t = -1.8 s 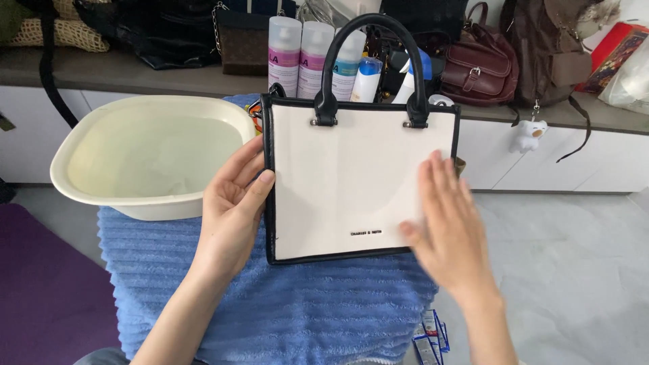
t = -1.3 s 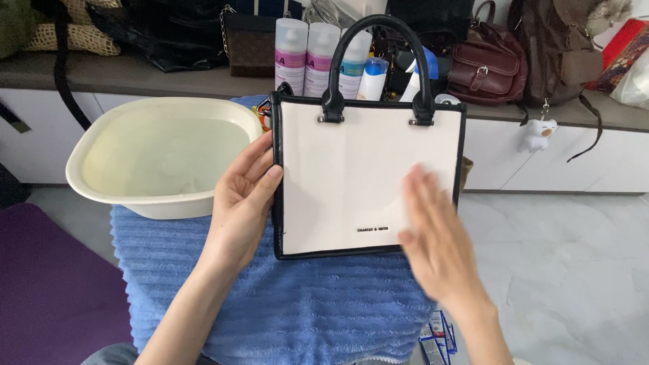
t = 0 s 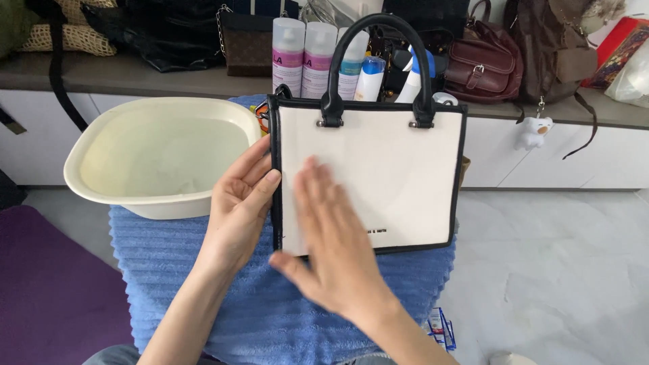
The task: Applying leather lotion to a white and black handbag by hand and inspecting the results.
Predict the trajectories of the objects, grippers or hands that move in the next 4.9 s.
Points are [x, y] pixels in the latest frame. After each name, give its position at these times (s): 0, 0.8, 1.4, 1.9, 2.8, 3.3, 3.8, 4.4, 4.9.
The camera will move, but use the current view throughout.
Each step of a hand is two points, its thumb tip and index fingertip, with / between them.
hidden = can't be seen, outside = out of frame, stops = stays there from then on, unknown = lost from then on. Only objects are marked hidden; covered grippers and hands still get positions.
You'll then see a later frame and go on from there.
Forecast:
white handbag with black trim and handles: [365, 176] [375, 182] [371, 173] [372, 178] stops
left hand: [276, 175]/[272, 137] [284, 176]/[279, 139] [280, 169]/[277, 136] [281, 173]/[276, 140] [279, 177]/[277, 145] [280, 179]/[280, 146] [280, 190]/[276, 156] stops
right hand: [269, 259]/[298, 174] [359, 288]/[415, 232] [259, 302]/[273, 227] [350, 264]/[392, 207] [305, 304]/[312, 214] [235, 213]/[265, 116] [254, 204]/[266, 117] [326, 167]/[316, 96] [339, 203]/[324, 141]

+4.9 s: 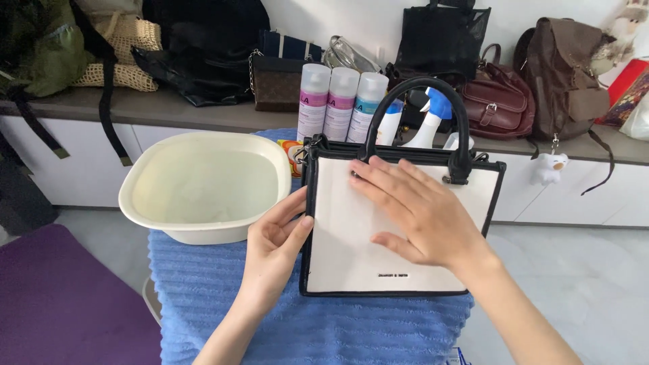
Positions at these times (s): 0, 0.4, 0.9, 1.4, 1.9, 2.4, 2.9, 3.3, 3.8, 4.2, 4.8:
right hand: [367, 238]/[354, 180] [364, 139]/[374, 129] [454, 84]/[434, 99] [439, 211]/[488, 154] [448, 158]/[478, 116] [397, 91]/[381, 81] [386, 106]/[386, 86] [482, 150]/[486, 112] [452, 236]/[437, 233] [411, 235]/[454, 176] [422, 246]/[455, 200]

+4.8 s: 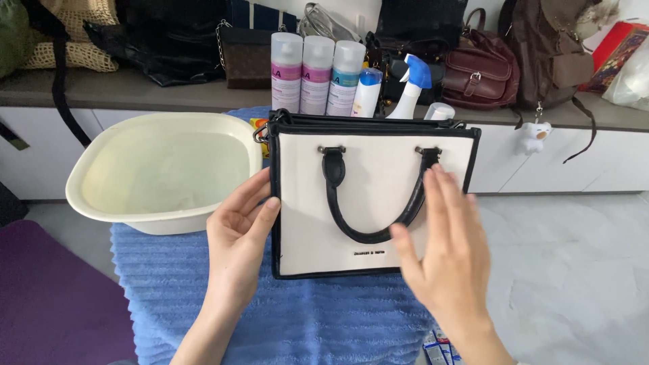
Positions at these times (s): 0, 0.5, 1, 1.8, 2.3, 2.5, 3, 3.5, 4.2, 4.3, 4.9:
right hand: [396, 224]/[429, 173] [442, 181]/[444, 167] [385, 255]/[410, 189] [304, 267]/[339, 200] [410, 246]/[411, 208] [360, 289]/[380, 230] [295, 286]/[336, 200] [359, 293]/[360, 247] [401, 233]/[444, 163] [380, 240]/[426, 180] [368, 198]/[376, 128]

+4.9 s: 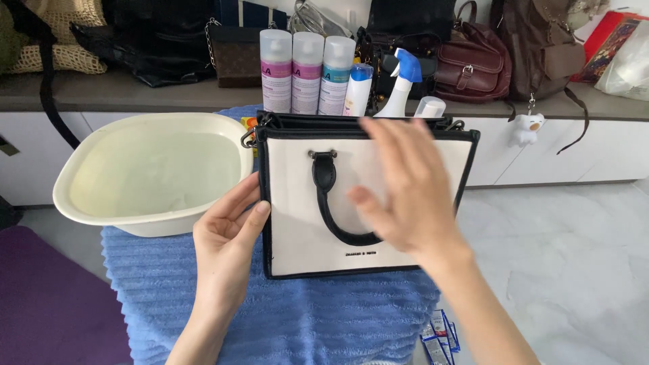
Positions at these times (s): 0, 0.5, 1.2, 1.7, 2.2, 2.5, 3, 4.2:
left hand: [266, 206]/[256, 175] [267, 207]/[258, 177] [268, 205]/[257, 173] [268, 207]/[262, 175] [213, 201]/[264, 184] [195, 204]/[263, 181] [270, 210]/[275, 192] [280, 182]/[281, 167]
right hand: [355, 192]/[363, 122] [328, 205]/[333, 126] [405, 302]/[435, 231] [343, 360]/[335, 270] [231, 286]/[254, 187] [218, 310]/[251, 189] [345, 344]/[316, 278] [411, 122]/[443, 67]

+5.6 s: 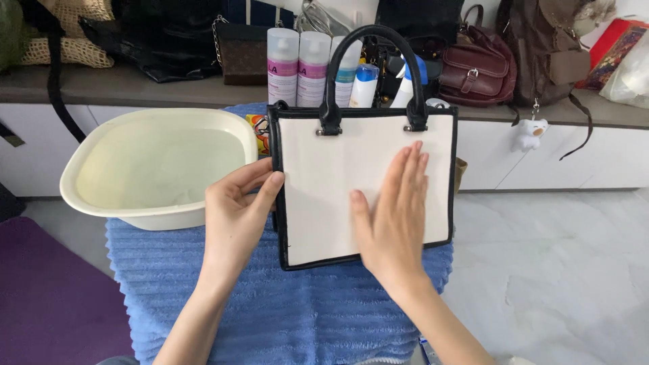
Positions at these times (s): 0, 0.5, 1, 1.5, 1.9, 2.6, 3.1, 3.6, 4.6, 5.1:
white handbag with black trim and handles: [365, 186] [369, 186] [371, 191] [368, 189] [372, 195] [397, 182] [407, 183] [367, 208] [361, 220] [347, 182]
left hand: [278, 176]/[277, 162] [279, 177]/[277, 165] [279, 184]/[276, 170] [277, 189]/[276, 174] [281, 186]/[279, 174] [301, 132]/[303, 117] [393, 123]/[387, 94] [393, 201]/[346, 117] [359, 220]/[327, 146] [337, 125]/[316, 99]
right hand: [358, 190]/[407, 149] [285, 273]/[277, 218] [399, 198]/[448, 158] [269, 265]/[297, 183] [475, 262]/[402, 242] [472, 160]/[451, 156] [482, 160]/[465, 146] [408, 217]/[416, 185] [397, 324]/[407, 241] [298, 293]/[343, 174]

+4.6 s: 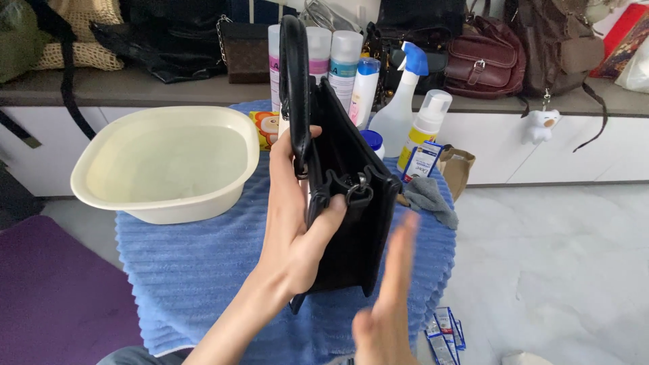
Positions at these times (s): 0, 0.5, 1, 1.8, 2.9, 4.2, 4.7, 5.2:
white handbag with black trim and handles: [343, 198] [333, 164] [339, 164] [334, 155] [335, 151] [331, 146] [339, 147] [332, 143]
left hand: [337, 196]/[310, 127] [319, 106]/[301, 81] [327, 92]/[305, 71] [321, 79]/[297, 64] [326, 68]/[298, 59] [311, 55]/[297, 60] [327, 59]/[304, 58] [321, 58]/[293, 57]
right hand: [380, 299]/[396, 222] [280, 267]/[329, 155] [318, 227]/[359, 117] [285, 279]/[328, 184] [282, 302]/[290, 235] [333, 304]/[350, 204] [334, 300]/[336, 207] [303, 269]/[321, 181]

